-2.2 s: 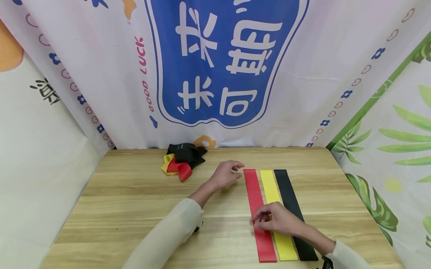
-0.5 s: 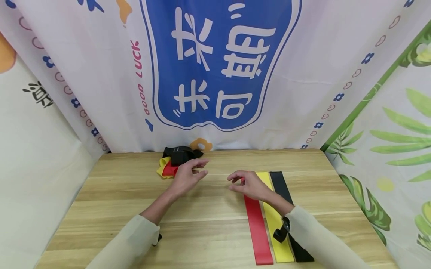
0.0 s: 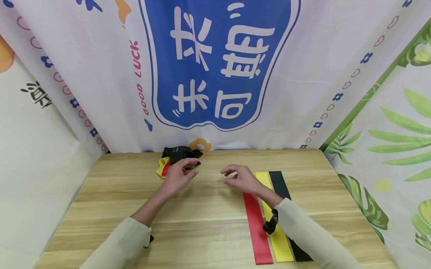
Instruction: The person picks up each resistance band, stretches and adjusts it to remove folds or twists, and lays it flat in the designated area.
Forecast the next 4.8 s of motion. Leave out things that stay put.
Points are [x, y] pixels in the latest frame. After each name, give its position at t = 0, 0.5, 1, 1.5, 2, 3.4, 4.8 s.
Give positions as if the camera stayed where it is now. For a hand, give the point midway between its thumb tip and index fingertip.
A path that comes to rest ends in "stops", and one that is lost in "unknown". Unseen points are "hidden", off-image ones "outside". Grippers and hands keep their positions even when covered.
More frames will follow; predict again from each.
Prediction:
black resistance band: [181, 155] [181, 155] [181, 155] [181, 155] [183, 158] [185, 161] [199, 168]
left hand: [193, 166] [186, 163] [176, 159] [169, 157] [167, 157] [171, 159] [184, 161]
right hand: [216, 177] [207, 173] [200, 170] [191, 169] [186, 166] [183, 165] [205, 171]

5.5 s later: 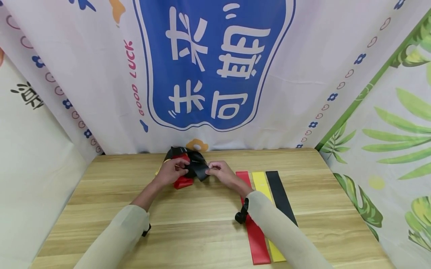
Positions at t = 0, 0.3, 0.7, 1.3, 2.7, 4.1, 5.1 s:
black resistance band: [197, 170] [200, 172] [203, 173] [210, 169] [214, 173] [214, 174] [219, 174]
left hand: [183, 167] [185, 169] [180, 170] [174, 168] [192, 164] [194, 163] [196, 149]
right hand: [202, 174] [205, 173] [209, 170] [221, 167] [220, 171] [218, 171] [219, 184]

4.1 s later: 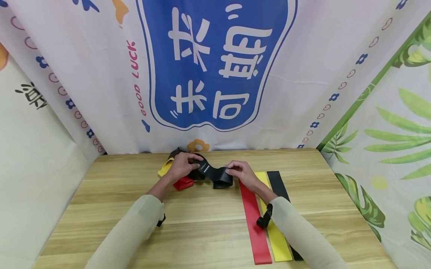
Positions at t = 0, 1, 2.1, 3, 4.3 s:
black resistance band: [215, 174] [220, 174] [225, 185] [230, 193] [235, 209]
left hand: [196, 163] [197, 149] [209, 147] [215, 154] [223, 169]
right hand: [220, 171] [221, 183] [225, 197] [228, 210] [233, 229]

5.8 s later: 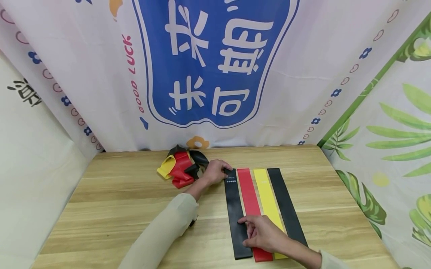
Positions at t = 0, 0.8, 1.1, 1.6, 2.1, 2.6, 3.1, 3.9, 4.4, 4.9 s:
left hand: [224, 173] [224, 173] [224, 173] [225, 167] [212, 159] [195, 149] [178, 147] [174, 156] stops
right hand: [232, 234] [233, 234] [234, 233] [233, 218] [227, 204] [220, 193] [205, 190] [186, 183] [184, 179] [182, 176]

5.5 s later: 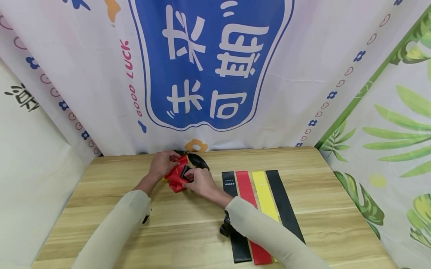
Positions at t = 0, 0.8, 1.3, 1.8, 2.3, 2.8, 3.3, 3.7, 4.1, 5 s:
red resistance band: [177, 174] [177, 174] [177, 175] [178, 174] [177, 173] [179, 174] [181, 177] [183, 179] [184, 180] [186, 180]
left hand: [174, 160] [173, 159] [172, 156] [170, 151] [167, 145] [167, 144] [168, 143] [166, 141] [165, 141] [161, 142]
right hand: [178, 180] [177, 181] [179, 180] [183, 184] [186, 186] [183, 187] [189, 196] [192, 205] [195, 206] [201, 207]

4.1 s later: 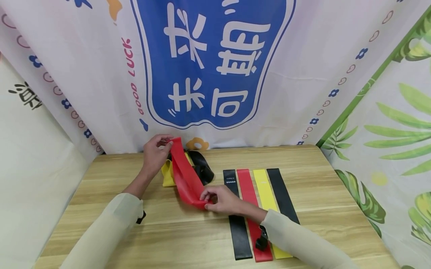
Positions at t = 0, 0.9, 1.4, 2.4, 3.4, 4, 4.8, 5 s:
left hand: [167, 139] [162, 140] [162, 141] [160, 142] [157, 142] [158, 143] [162, 145] [161, 145]
right hand: [197, 204] [202, 205] [203, 203] [203, 203] [205, 199] [207, 191] stops

